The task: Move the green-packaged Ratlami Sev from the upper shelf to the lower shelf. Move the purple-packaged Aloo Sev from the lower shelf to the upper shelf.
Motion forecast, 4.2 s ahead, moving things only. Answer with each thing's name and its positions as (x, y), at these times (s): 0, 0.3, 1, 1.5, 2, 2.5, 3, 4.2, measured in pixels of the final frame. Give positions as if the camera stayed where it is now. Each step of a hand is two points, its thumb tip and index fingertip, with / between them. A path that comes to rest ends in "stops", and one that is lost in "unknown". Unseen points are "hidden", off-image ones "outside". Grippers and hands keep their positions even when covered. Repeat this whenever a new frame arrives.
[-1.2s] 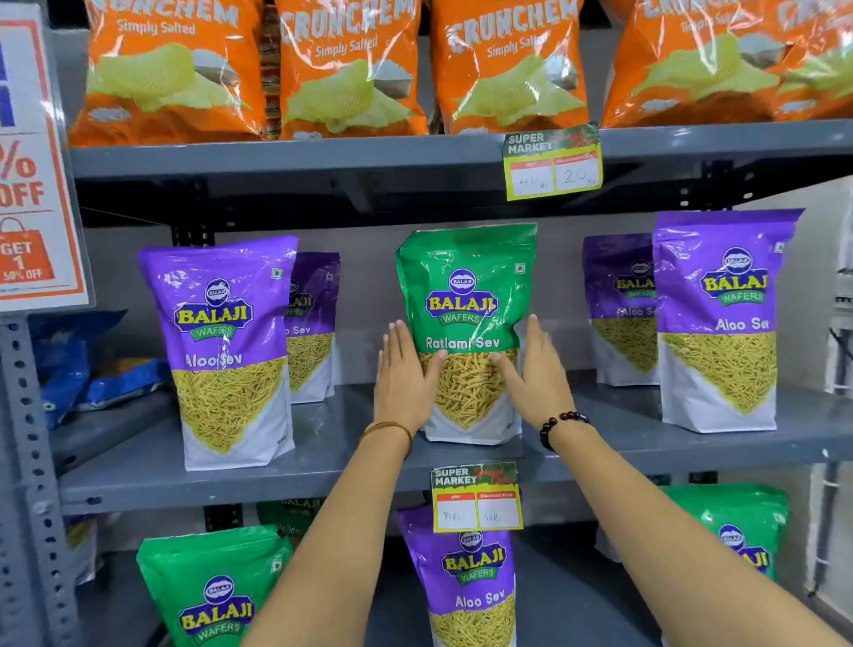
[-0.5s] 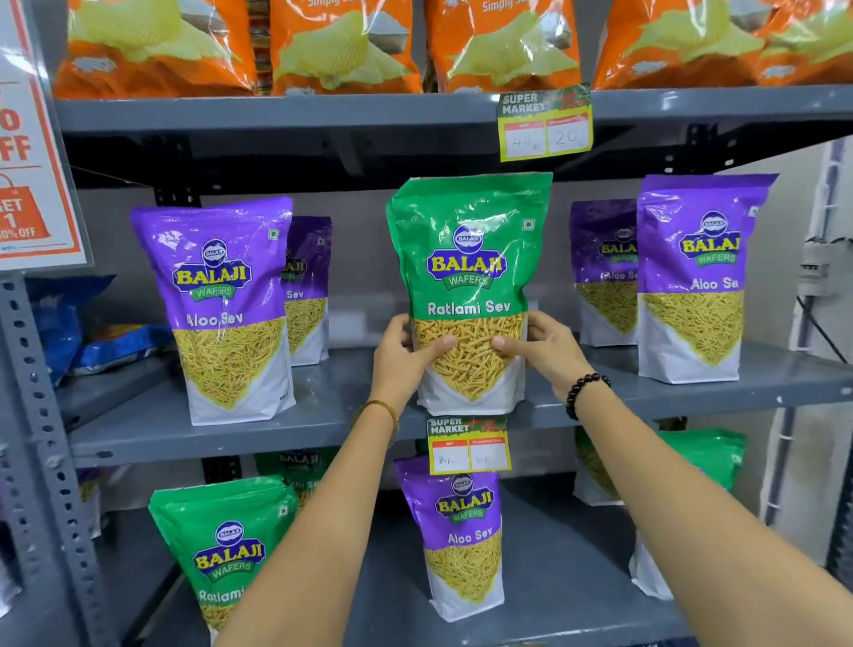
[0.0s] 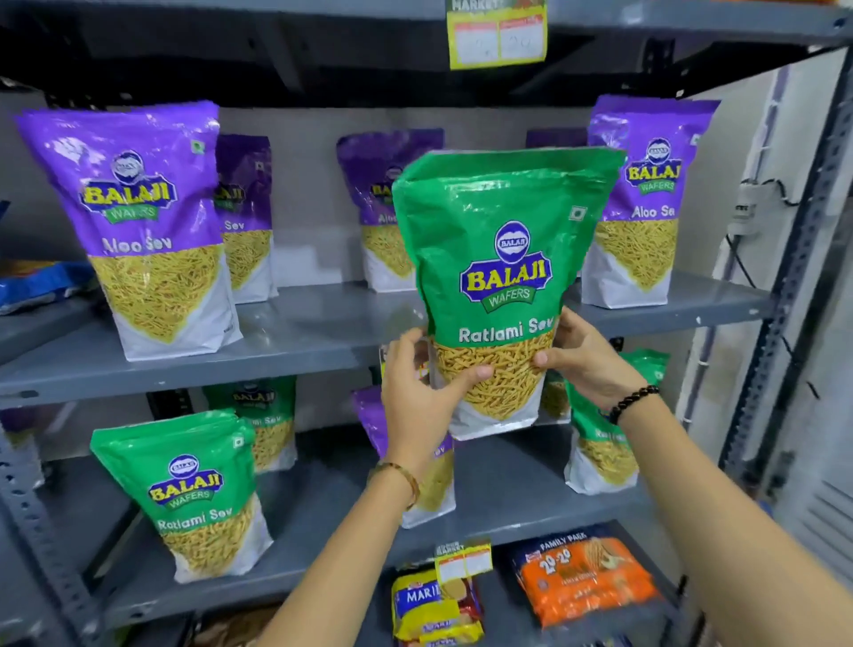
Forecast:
green Balaji Ratlami Sev pouch: (501, 291) (527, 399) (521, 430) (519, 432) stops
purple Balaji Aloo Sev pouch: (424, 467) (424, 467) (424, 467) (415, 438) (414, 440) (396, 458) (380, 514) (392, 228)
left hand: (493, 366)/(441, 327) (531, 451)/(481, 419) (514, 478)/(480, 452) (455, 508)/(427, 495) (412, 492)/(375, 479) (403, 517)/(377, 500) (384, 589)/(351, 542) (372, 274)/(370, 268)
right hand: (531, 362)/(518, 316) (553, 448)/(549, 411) (542, 470)/(549, 443) (496, 498)/(512, 496) (429, 486)/(456, 452) (407, 505)/(425, 470) (395, 571)/(415, 517) (425, 256)/(426, 248)

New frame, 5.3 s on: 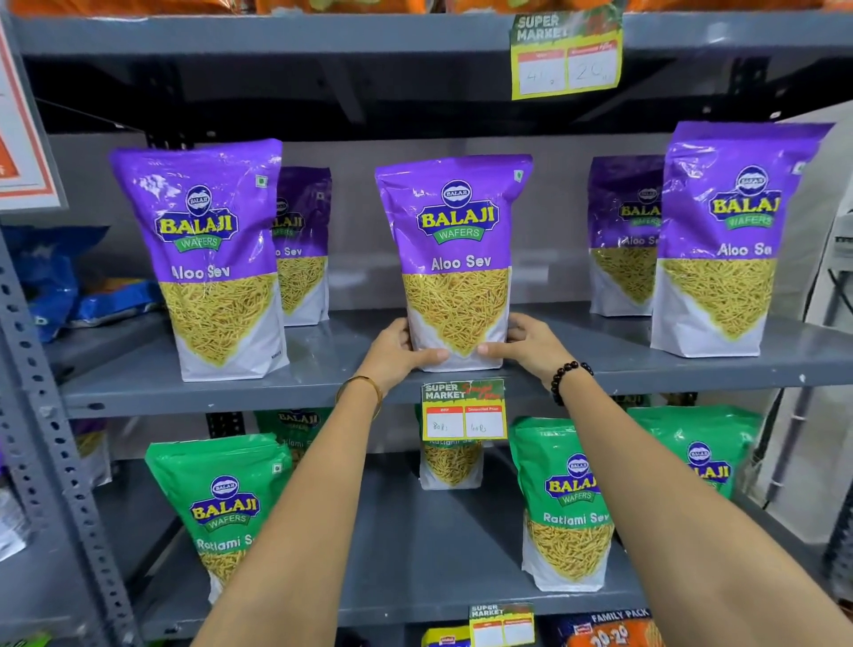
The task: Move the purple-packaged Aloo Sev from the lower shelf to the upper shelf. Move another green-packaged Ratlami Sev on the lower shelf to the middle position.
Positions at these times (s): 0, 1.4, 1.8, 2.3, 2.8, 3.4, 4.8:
green Balaji Ratlami Sev pouch: (565, 502) (565, 502) (565, 502) (547, 489) (461, 494) stops
left hand: (446, 357)/(428, 326) (453, 413)/(396, 372) (505, 530)/(456, 488) (526, 580)/(485, 537) (444, 578)/(426, 556) (444, 583)/(427, 556) (439, 586)/(424, 555)
right hand: (477, 352)/(482, 325) (525, 395)/(552, 358) (587, 532)/(621, 503) (561, 557)/(572, 518) (485, 582)/(490, 551) (477, 578)/(489, 552) (474, 576)/(485, 547)

